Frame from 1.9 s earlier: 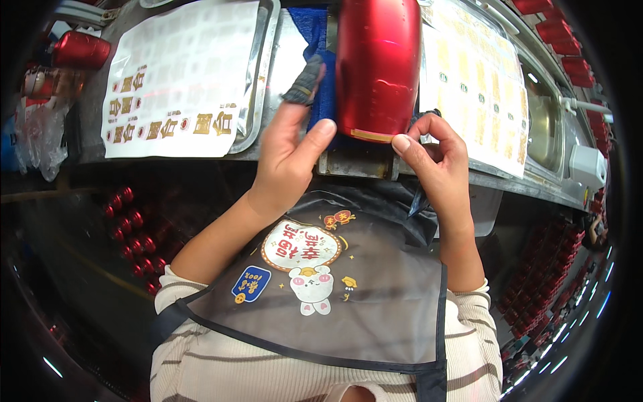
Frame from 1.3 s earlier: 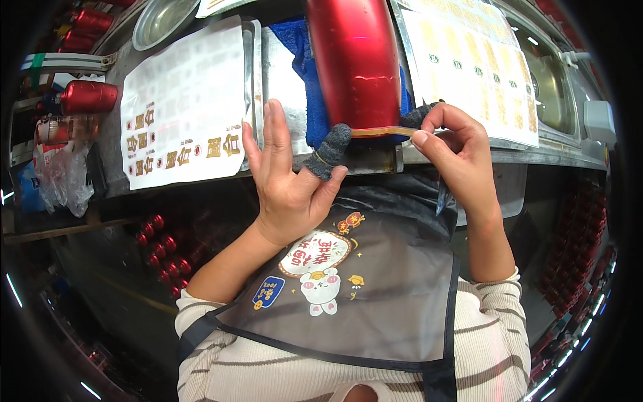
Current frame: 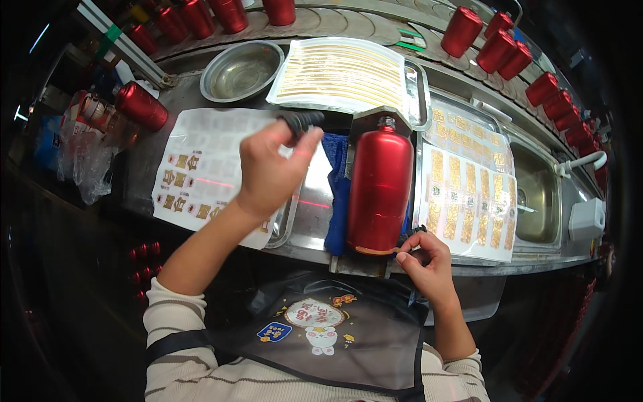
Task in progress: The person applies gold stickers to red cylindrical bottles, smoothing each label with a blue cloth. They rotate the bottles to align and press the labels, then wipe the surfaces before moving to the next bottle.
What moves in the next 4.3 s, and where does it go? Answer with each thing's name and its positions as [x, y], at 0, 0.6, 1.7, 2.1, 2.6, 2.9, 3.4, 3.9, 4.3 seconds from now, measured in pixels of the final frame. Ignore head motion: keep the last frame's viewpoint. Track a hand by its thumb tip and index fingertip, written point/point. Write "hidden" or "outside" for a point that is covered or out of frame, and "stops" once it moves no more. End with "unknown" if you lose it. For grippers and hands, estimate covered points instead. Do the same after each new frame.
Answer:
red metallic bottle: [380, 187] [380, 187] [380, 187] [381, 186] [380, 172] [379, 185] stops
thin gold strip sticker: [376, 251] [380, 275] [376, 247] [380, 241] [375, 241] [372, 241] [383, 238] [370, 239] [379, 240]
dark blue scraper card: [413, 295] [421, 307] [420, 290] stops
left hand: [319, 137]/[309, 128] [279, 95]/[264, 95] [321, 251]/[328, 236] [327, 249]/[350, 237] [371, 236]/[392, 222] [346, 251]/[348, 221] [346, 247]/[367, 238] [355, 246]/[356, 211] [344, 251]/[362, 237]
right hand: [399, 255]/[405, 254] [403, 269]/[408, 270] [402, 249]/[408, 251] [400, 240]/[404, 243] [398, 244]/[402, 242] [401, 250]/[405, 247] [406, 243]/[411, 245] [399, 246]/[404, 245] [402, 244]/[405, 245]

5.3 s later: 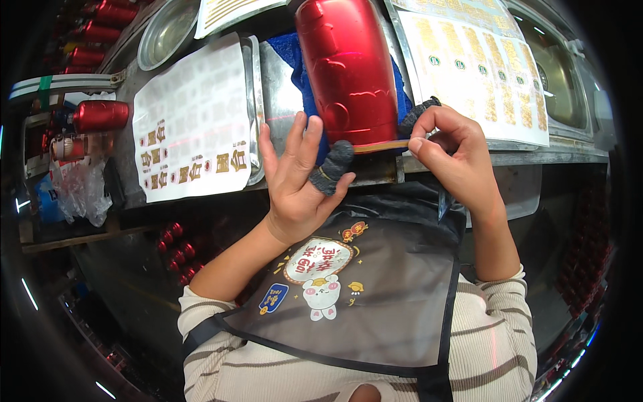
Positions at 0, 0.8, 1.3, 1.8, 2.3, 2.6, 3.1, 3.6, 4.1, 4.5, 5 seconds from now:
red metallic bottle: [348, 66] [347, 69] [352, 54] [346, 68] [346, 66] [349, 57] [344, 70] [343, 62] [346, 72] [342, 71] [334, 73]
thin gold strip sticker: [378, 147] [370, 150] [369, 150] [368, 151] [382, 144] [377, 146] [368, 150] [380, 145] [369, 149] [378, 143] [359, 150]
dark blue scraper card: [443, 204] [440, 207] [441, 193] [440, 208] [442, 202] [437, 198] [432, 208] [433, 200] [410, 204] [390, 208] [403, 203]
left hand: [345, 175]/[338, 156] [340, 178]/[329, 153] [379, 158]/[379, 137] [334, 178]/[327, 147] [336, 168]/[352, 145] [367, 151]/[378, 121] [331, 175]/[329, 148] [366, 147]/[368, 113] [340, 182]/[329, 155] [332, 170]/[338, 144] [344, 164]/[332, 125]
right hand: [413, 144]/[419, 148] [411, 149]/[413, 151] [407, 139]/[409, 140] [407, 152]/[411, 151] [411, 142]/[416, 146] [405, 142]/[408, 143] [402, 150]/[408, 151] [400, 143]/[405, 144] [353, 157]/[400, 122] [359, 146]/[398, 123] [380, 140]/[393, 130]

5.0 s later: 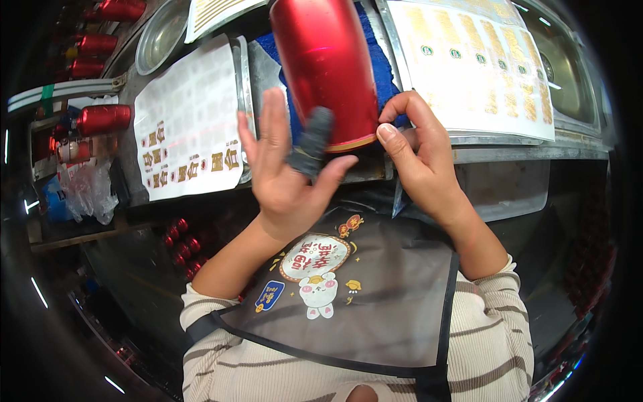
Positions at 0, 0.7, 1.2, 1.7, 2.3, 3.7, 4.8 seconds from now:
red metallic bottle: [325, 66] [323, 68] [309, 70] [302, 71] [309, 71] [307, 60] [323, 58]
thin gold strip sticker: [353, 145] [363, 141] [342, 143] [325, 146] [333, 145] [323, 139] [358, 135]
dark blue scraper card: [400, 199] [388, 198] [379, 197] [373, 199] hidden [392, 182] hidden
left hand: [339, 159]/[325, 120] [326, 174]/[319, 153] [309, 165]/[309, 137] [303, 173]/[300, 151] [304, 173]/[304, 151] [328, 158]/[323, 148] [328, 139]/[290, 87]
right hand: [374, 134]/[389, 123] [342, 146]/[377, 108] [357, 131]/[369, 118] [346, 137]/[363, 118] [340, 141]/[366, 112] [379, 126]/[372, 112] [346, 168]/[327, 156]

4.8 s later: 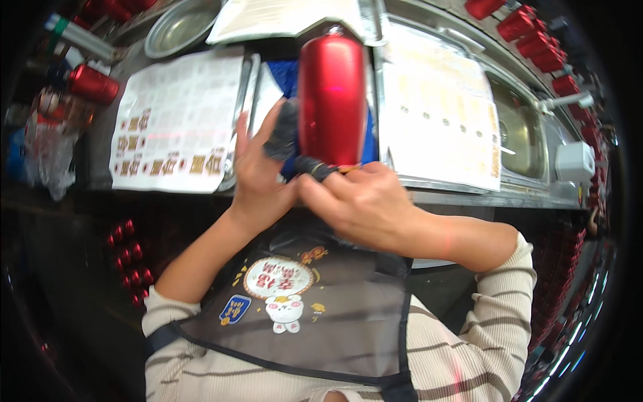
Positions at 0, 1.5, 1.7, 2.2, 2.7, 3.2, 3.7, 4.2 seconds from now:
red metallic bottle: [333, 98] [340, 110] [340, 110] [342, 113] [346, 104] stops
thin gold strip sticker: [346, 168] [344, 198] [343, 200] [344, 201] [343, 191] stops
dark blue scraper card: hidden [421, 79] [426, 79] [437, 95] [437, 92] [437, 88] [438, 83] [478, 88]
square gold lettered sticker: hidden [396, 56] [398, 49] [402, 66] [403, 63] [410, 55] [417, 46] [447, 46]
left hand: [311, 170]/[300, 114] [347, 202]/[304, 107] [349, 206]/[303, 108] [351, 207]/[315, 112] [339, 211]/[309, 110] [415, 47]/[406, 41] [396, 64]/[398, 62] outside
right hand: [326, 197]/[313, 182] [405, 52]/[407, 51] [412, 47]/[405, 46] [421, 68]/[392, 61] [421, 62]/[401, 57] [423, 54]/[417, 44] [425, 50]/[421, 37] [456, 50]/[456, 33]

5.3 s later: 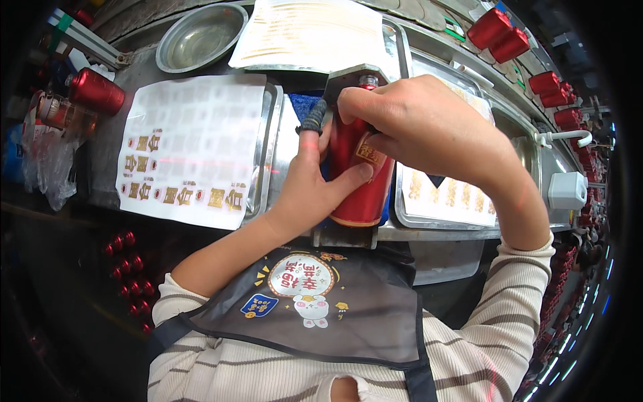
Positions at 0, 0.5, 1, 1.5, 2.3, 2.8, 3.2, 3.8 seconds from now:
dark blue scraper card: [436, 180] [392, 226] [392, 224] [405, 219] [392, 226] [387, 225] [389, 224] [439, 152]
left hand: [372, 167]/[336, 128] [353, 172]/[330, 149] [353, 171]/[333, 137] [340, 154]/[336, 138] [359, 160]/[339, 122] [356, 155]/[338, 118] [357, 156]/[339, 119] [363, 181]/[335, 127]
right hand: [377, 133]/[369, 115] [366, 174]/[396, 137] [375, 167]/[396, 136] [395, 159]/[404, 130] [376, 165]/[399, 131] [373, 160]/[398, 128] [375, 162]/[400, 130] [449, 139]/[439, 128]

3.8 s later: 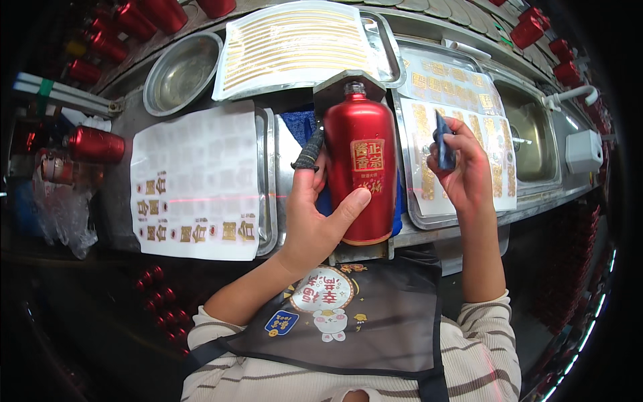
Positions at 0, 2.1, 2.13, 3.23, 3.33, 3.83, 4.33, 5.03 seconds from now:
thin gold strip sticker: [367, 241] [368, 239] [368, 236] [370, 227] [363, 227] [356, 235] [363, 240] [363, 240]
dark blue scraper card: [443, 141] [388, 155] [381, 148] [424, 127] [418, 140] [411, 191] [441, 189] [434, 193]
square gold lettered sticker: [368, 156] [360, 148] [361, 146] [353, 139] [337, 138] hidden hidden hidden
left hand: [367, 192]/[329, 140] [339, 146]/[329, 94] [347, 146]/[329, 89] [374, 226]/[348, 146] [373, 233]/[342, 145] [380, 231]/[350, 154] [140, 178]/[122, 178] [158, 162]/[131, 160]
right hand: [450, 125]/[438, 114] [384, 156]/[399, 146] [391, 140]/[404, 130] [409, 130]/[419, 130] [422, 129]/[426, 126] [387, 191]/[402, 156] [435, 168]/[436, 143] [430, 170]/[430, 147]

